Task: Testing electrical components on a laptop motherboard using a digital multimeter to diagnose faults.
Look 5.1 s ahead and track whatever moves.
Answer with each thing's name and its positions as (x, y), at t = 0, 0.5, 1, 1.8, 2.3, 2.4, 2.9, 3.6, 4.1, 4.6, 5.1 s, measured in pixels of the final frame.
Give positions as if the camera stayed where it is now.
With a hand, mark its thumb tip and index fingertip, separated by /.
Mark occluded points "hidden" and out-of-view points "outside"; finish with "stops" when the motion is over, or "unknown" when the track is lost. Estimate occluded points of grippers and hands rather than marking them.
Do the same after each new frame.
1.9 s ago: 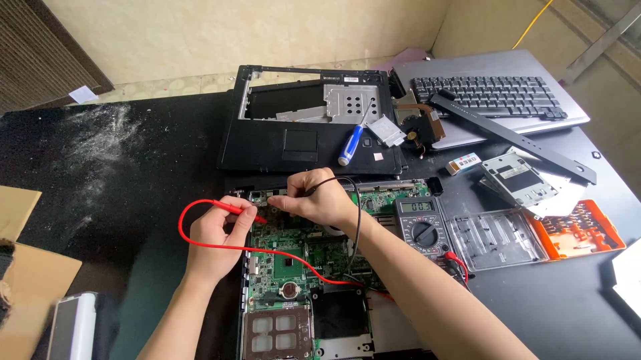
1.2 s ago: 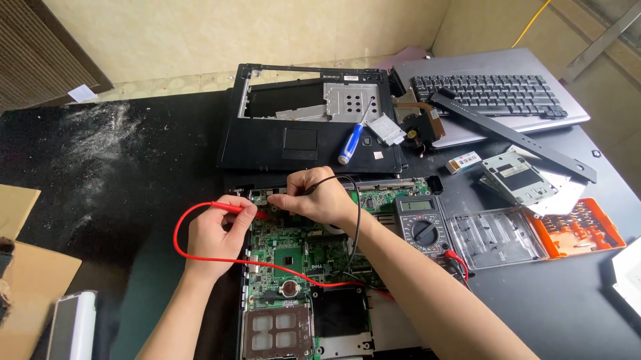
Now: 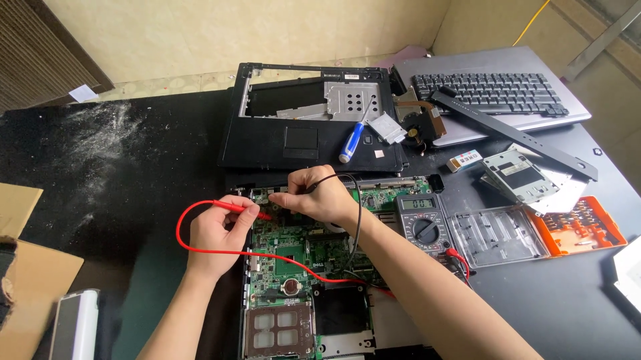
red multimeter probe: (243, 211) (243, 211) (244, 211) (244, 212) (244, 211) (244, 211) (244, 212) (244, 212) (243, 211) (245, 211) (265, 232)
black multimeter probe: (304, 193) (305, 192) (305, 193) (305, 194) (304, 193) (304, 194) (303, 194) (304, 194) (303, 195) (328, 203) (321, 213)
left hand: (255, 205)/(256, 209) (255, 206)/(256, 210) (255, 205)/(256, 210) (255, 206)/(254, 210) (257, 206)/(256, 210) (256, 206)/(255, 210) (256, 206)/(255, 210) (256, 207)/(257, 210) (256, 206)/(256, 209) (260, 207)/(258, 212) (283, 229)/(279, 230)
right hand: (275, 196)/(290, 206) (274, 196)/(289, 206) (274, 196)/(289, 206) (273, 198)/(289, 207) (274, 197)/(289, 205) (274, 197)/(289, 206) (274, 198)/(289, 206) (275, 197)/(291, 206) (276, 198)/(291, 206) (301, 208)/(315, 212) (312, 212)/(322, 214)

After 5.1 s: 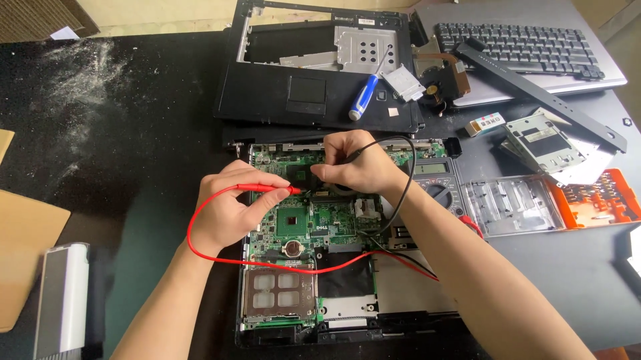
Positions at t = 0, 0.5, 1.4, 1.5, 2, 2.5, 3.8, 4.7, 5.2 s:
red multimeter probe: (268, 189) (273, 191) (276, 192) (276, 191) (276, 191) (276, 191) (277, 191) (292, 208) (294, 210)
black multimeter probe: (329, 173) (329, 174) (330, 174) (330, 173) (330, 174) (330, 174) (331, 174) (346, 179) (347, 179)
left hand: (288, 187)/(284, 188) (291, 190)/(289, 192) (293, 191)/(292, 190) (294, 190)/(292, 192) (293, 192)/(292, 193) (294, 191)/(292, 192) (292, 192)/(291, 191) (310, 210)/(309, 212) (310, 210)/(312, 213)
right hand: (319, 171)/(329, 174) (321, 168)/(330, 173) (320, 170)/(327, 172) (320, 169)/(329, 172) (321, 169)/(328, 172) (320, 170)/(327, 173) (322, 169)/(329, 172) (329, 182)/(340, 188) (330, 181)/(340, 187)

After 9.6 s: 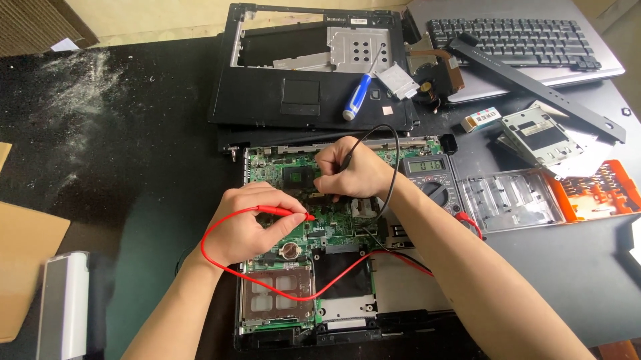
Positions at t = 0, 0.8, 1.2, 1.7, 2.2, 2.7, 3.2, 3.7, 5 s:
red multimeter probe: (286, 213) (282, 215) (285, 222) (309, 235) (310, 233) stops
black multimeter probe: (339, 180) (338, 179) (348, 182) (341, 198) stops
left hand: (302, 213)/(302, 217) (298, 215)/(300, 220) (302, 221)/(304, 226) (325, 239)/(327, 240) (324, 235)/(329, 238) stops
right hand: (323, 183)/(334, 188) (323, 183)/(332, 189) (320, 196)/(342, 194) (318, 209)/(344, 206) (321, 207)/(345, 205) (321, 208)/(346, 205) (324, 206)/(347, 205) (324, 204)/(347, 204) (323, 203)/(347, 200)

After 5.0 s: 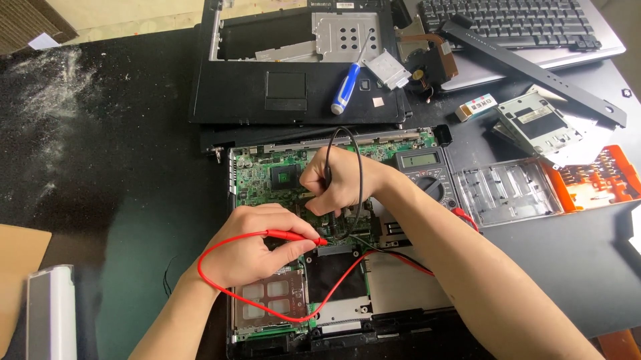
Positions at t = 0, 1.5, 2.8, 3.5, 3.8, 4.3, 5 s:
red multimeter probe: (296, 237) (281, 222) (340, 166) (336, 164) stops
black multimeter probe: (330, 198) (394, 158) (404, 148) (386, 139) (388, 141) (383, 144) (382, 144)
left hand: (311, 241)/(316, 244) (297, 220)/(299, 221) (355, 168)/(356, 166) (348, 165)/(347, 165) (345, 165)/(346, 167) stops
right hand: (312, 205)/(337, 202) (381, 167)/(378, 157) (390, 160)/(389, 150) (378, 153)/(386, 132) (377, 147)/(383, 136) (383, 135)/(380, 136) (383, 131)/(382, 134)

